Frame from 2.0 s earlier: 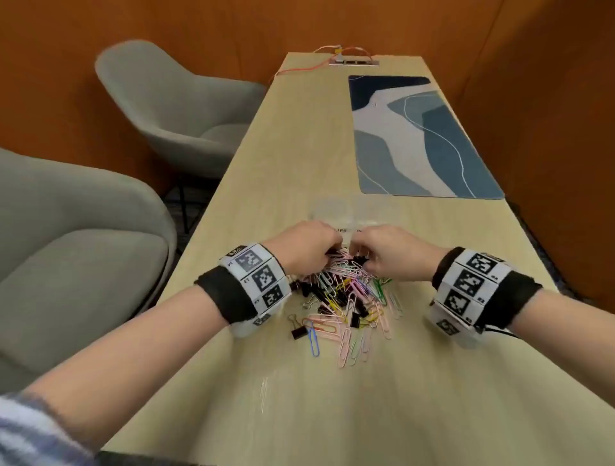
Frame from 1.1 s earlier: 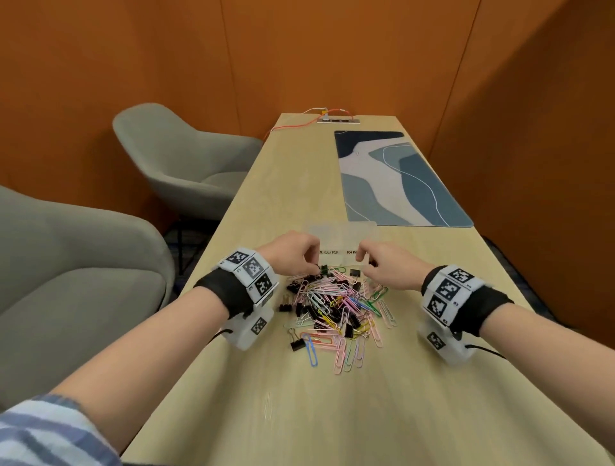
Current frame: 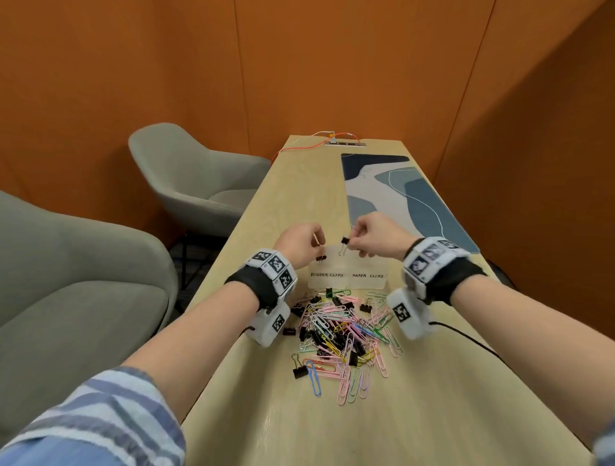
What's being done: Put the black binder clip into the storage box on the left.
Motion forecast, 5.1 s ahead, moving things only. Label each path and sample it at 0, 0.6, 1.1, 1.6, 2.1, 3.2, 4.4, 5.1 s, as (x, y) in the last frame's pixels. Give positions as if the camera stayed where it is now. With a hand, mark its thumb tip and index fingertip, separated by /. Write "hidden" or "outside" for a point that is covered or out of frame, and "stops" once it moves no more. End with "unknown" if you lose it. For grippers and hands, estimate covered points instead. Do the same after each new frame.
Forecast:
left hand: (324, 248)/(323, 245) (313, 291)/(323, 289) (313, 298)/(316, 286) (292, 292)/(296, 299) (304, 312)/(304, 300) (333, 240)/(322, 240) (286, 308)/(289, 296) (292, 341)/(299, 327)
right hand: (350, 244)/(352, 245) (330, 256)/(325, 263) (334, 287)/(329, 292) (324, 295)/(318, 291) (340, 297)/(339, 292) (352, 266)/(356, 259) (305, 308)/(310, 301) (371, 291)/(367, 290)

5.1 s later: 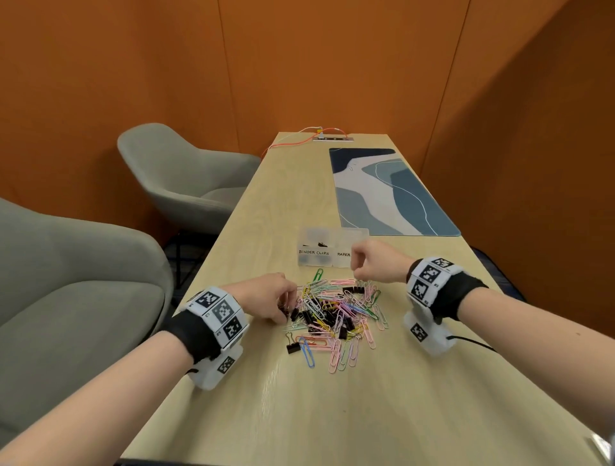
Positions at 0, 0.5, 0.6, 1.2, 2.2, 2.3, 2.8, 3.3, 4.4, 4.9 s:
black binder clip: hidden (273, 289) (274, 285) (321, 236) hidden hidden hidden hidden hidden hidden
black binder clip: (348, 290) (348, 286) (346, 286) (348, 267) hidden hidden hidden hidden hidden hidden
black binder clip: hidden hidden hidden hidden hidden hidden hidden hidden (360, 297) (343, 237)
left hand: (285, 321)/(291, 308) (275, 295)/(282, 294) (272, 286)/(281, 288) (316, 231)/(323, 231) (298, 286)/(303, 288) (298, 299)/(296, 295) (291, 311)/(297, 306) (305, 284)/(314, 287) (317, 273)/(302, 281) (320, 235)/(320, 235)
right hand: (358, 271)/(354, 270) (349, 289)/(343, 282) (349, 289)/(344, 284) (353, 269)/(350, 268) (361, 286)/(350, 288) (355, 287)/(349, 288) (335, 290)/(327, 295) (328, 296)/(330, 297) (359, 286)/(363, 295) (350, 235)/(351, 235)

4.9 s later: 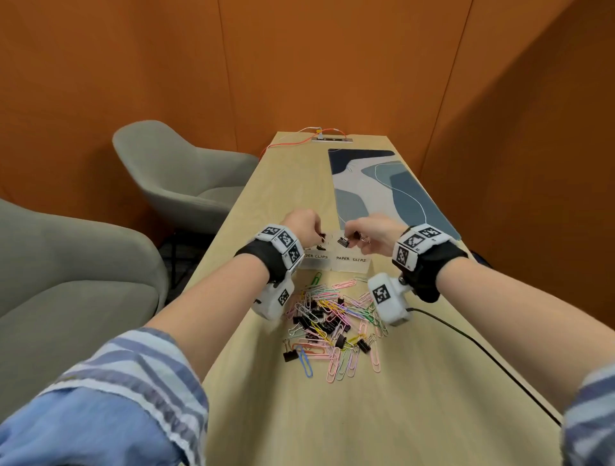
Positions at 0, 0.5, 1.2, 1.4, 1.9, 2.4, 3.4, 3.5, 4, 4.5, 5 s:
black binder clip: (343, 241) (323, 240) hidden hidden hidden hidden hidden hidden hidden hidden hidden
black binder clip: hidden hidden hidden hidden hidden (348, 297) (351, 298) (352, 299) (357, 284) (363, 269) hidden
black binder clip: hidden hidden hidden hidden hidden hidden hidden hidden hidden (333, 306) (313, 236)
left hand: (319, 238)/(319, 238) (298, 245)/(301, 247) (307, 311)/(309, 305) (292, 309)/(295, 305) (318, 312)/(317, 295) (314, 305)/(323, 297) (314, 287)/(322, 293) (321, 285)/(327, 292) (343, 309)/(338, 296) (332, 303)/(333, 301) (311, 231)/(311, 231)
right hand: (350, 239)/(351, 238) (317, 222)/(320, 226) (349, 300)/(345, 293) (361, 298)/(358, 291) (348, 316)/(344, 313) (353, 299)/(345, 293) (350, 305)/(342, 297) (352, 305)/(343, 299) (365, 278)/(353, 277) (370, 265)/(358, 262) (339, 234)/(327, 228)

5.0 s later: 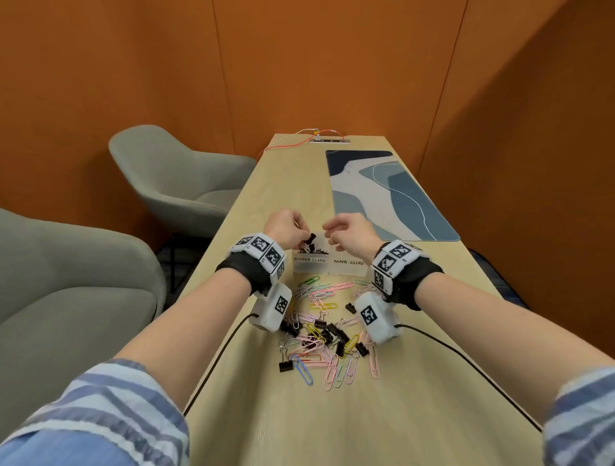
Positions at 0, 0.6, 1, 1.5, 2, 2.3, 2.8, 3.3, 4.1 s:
black binder clip: hidden hidden hidden (334, 328) (341, 316) (353, 326) (348, 331) (358, 300) (321, 231)
left hand: (308, 234)/(307, 234) (319, 326)/(326, 316) (319, 325)/(325, 319) (325, 329)/(326, 316) (319, 325)/(323, 315) (319, 323)/(327, 318) (327, 339)/(329, 326) (325, 331)/(322, 323) (304, 238)/(298, 233)
right hand: (336, 237)/(323, 231) (347, 305)/(337, 299) (346, 331)/(325, 320) (337, 336)/(332, 318) (347, 321)/(349, 312) (360, 332)/(357, 319) (354, 338)/(346, 327) (360, 310)/(361, 297) (321, 242)/(327, 233)

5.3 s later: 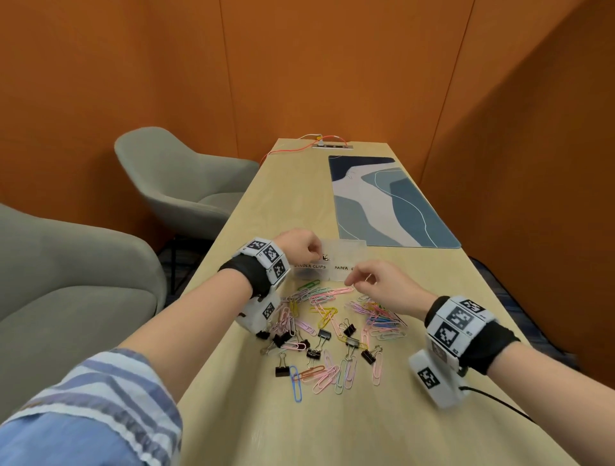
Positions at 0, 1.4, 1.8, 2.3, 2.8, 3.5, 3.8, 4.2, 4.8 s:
black binder clip: (350, 330) (350, 330) (350, 330) (350, 330) (340, 341) hidden hidden hidden (346, 247)
black binder clip: hidden hidden hidden hidden (312, 356) (306, 299) (300, 255) (313, 251) hidden
left hand: (316, 255)/(318, 259) (305, 264)/(308, 256) (328, 344)/(331, 331) (320, 330)/(320, 326) (325, 345)/(308, 333) (314, 285)/(304, 293) (301, 241)/(294, 249) (308, 240)/(307, 251) (301, 243)/(300, 242)
right hand: (360, 282)/(347, 286) (359, 313)/(349, 314) (349, 318)/(348, 322) (353, 315)/(356, 332) (342, 344)/(352, 337) (348, 306)/(357, 317) (357, 301)/(362, 306) (359, 326)/(367, 327) (338, 243)/(331, 244)

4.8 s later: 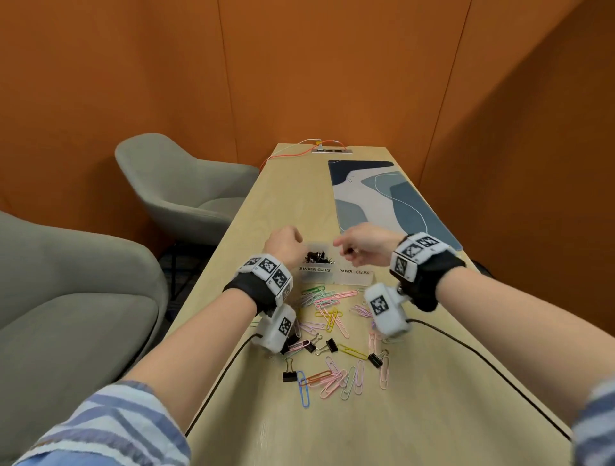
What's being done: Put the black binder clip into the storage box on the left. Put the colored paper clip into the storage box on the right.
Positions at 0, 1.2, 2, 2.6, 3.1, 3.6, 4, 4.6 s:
black binder clip: (332, 345) (332, 345) (332, 345) (332, 345) (306, 356) (320, 345) (348, 272) hidden
black binder clip: hidden hidden hidden hidden (288, 338) (289, 296) hidden hidden
left hand: (305, 248)/(304, 246) (304, 264)/(305, 274) (332, 350)/(336, 336) (268, 315)/(279, 331) (288, 356)/(283, 338) (308, 290)/(291, 291) (317, 248)/(309, 253) (274, 257)/(278, 262)
right hand: (342, 247)/(336, 248) (357, 256)/(336, 259) (374, 351)/(363, 349) (321, 332)/(314, 337) (307, 343)/(301, 331) (323, 336)/(318, 333) (347, 264)/(344, 264) (331, 247)/(319, 245)

